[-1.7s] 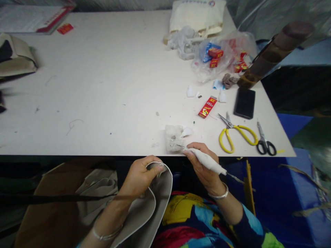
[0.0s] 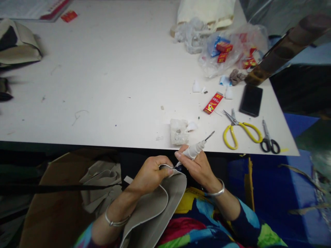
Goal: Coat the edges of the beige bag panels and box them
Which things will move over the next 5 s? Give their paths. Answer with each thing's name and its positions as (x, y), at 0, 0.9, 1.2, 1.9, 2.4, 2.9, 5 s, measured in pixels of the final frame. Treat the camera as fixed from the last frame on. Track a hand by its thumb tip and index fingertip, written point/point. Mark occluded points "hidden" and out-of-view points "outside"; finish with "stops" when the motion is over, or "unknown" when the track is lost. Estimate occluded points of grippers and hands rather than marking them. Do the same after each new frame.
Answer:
beige bag panel: (155, 208) (150, 204) (148, 205) (146, 211) (148, 212) (145, 214) hidden
white-handled edge coating tool: (193, 151) (213, 154) (207, 154) (197, 153) (188, 148) (200, 193) hidden
left hand: (172, 171)/(172, 173) (161, 159)/(160, 162) (160, 159)/(161, 160) (162, 163)/(161, 164) (163, 164)/(162, 165) (160, 163)/(159, 164) unknown
right hand: (176, 153)/(181, 162) (192, 142)/(192, 144) (187, 143)/(187, 144) (174, 154)/(175, 157) (168, 151)/(171, 155) (169, 179)/(170, 179) unknown

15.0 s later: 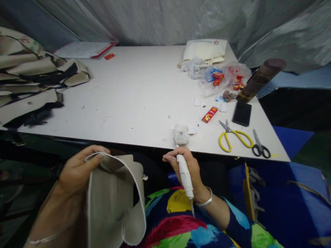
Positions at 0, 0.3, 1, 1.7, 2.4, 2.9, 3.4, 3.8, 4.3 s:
beige bag panel: (115, 201) (97, 203) (156, 196) (162, 189) (159, 197) (159, 199) (158, 200) (161, 193) (159, 189)
white-handled edge coating tool: (185, 176) (199, 175) (210, 156) (207, 148) (211, 147) (196, 152) (192, 153) (199, 155) (209, 145)
left hand: (108, 152)/(106, 156) (116, 144)/(115, 154) (166, 165)/(167, 166) (169, 159)/(167, 162) (174, 164)/(171, 165) (174, 167)/(172, 167) (174, 166)/(173, 168) (172, 164)/(170, 167) (166, 160)/(162, 161)
right hand: (167, 158)/(169, 156) (179, 155)/(181, 155) (194, 144)/(192, 142) (188, 141)/(190, 141) (191, 140)/(192, 140) (180, 153)/(180, 157) (177, 153)/(178, 159) (183, 152)/(183, 158) (193, 138)/(193, 140)

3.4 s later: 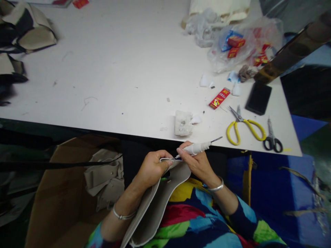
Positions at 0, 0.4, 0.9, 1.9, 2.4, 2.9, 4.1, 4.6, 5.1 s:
beige bag panel: (155, 201) (158, 194) (156, 189) (154, 197) (155, 198) (153, 200) (148, 210) (97, 178) (110, 175)
white-handled edge coating tool: (195, 149) (204, 152) (219, 142) (200, 144) (192, 144) (195, 176) (205, 182) (200, 185) (158, 181)
left hand: (173, 162)/(172, 163) (171, 160)/(169, 162) (164, 156)/(160, 156) (168, 161)/(165, 159) (169, 161)/(166, 160) (168, 161)/(164, 159) (156, 160)/(151, 158) (38, 182)/(27, 185) (65, 178)/(64, 174)
right hand: (178, 150)/(179, 155) (186, 148)/(184, 154) (199, 132)/(198, 133) (179, 146)/(179, 150) (172, 149)/(175, 153) (170, 171)/(172, 171) (183, 168)/(178, 160) (177, 168)/(176, 161) (146, 178)/(145, 167)

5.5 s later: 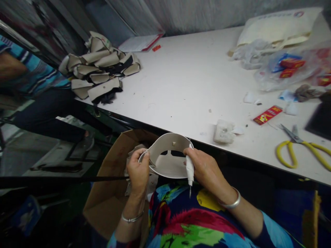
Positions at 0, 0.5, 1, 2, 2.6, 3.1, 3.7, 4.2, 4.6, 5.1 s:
beige bag panel: (167, 157) (167, 157) (166, 159) (163, 183) (169, 182) (182, 183) (195, 184) (194, 183) (192, 186) (191, 189)
white-handled edge coating tool: (190, 167) (192, 169) (193, 168) (201, 166) (205, 161) (272, 162) (263, 154) (252, 146) (254, 145) (252, 160)
left hand: (148, 152)/(147, 152) (149, 153)/(146, 151) (149, 158)/(144, 154) (186, 154)/(191, 142) (191, 147)/(192, 147) unknown
right hand: (189, 160)/(185, 157) (190, 162)/(183, 158) (191, 161)/(184, 158) (189, 158)/(196, 153) (193, 150)/(198, 144) (248, 144)/(243, 144) (239, 141)/(240, 141) (233, 137)/(235, 137) (236, 136)/(236, 139) (229, 153)/(227, 157)

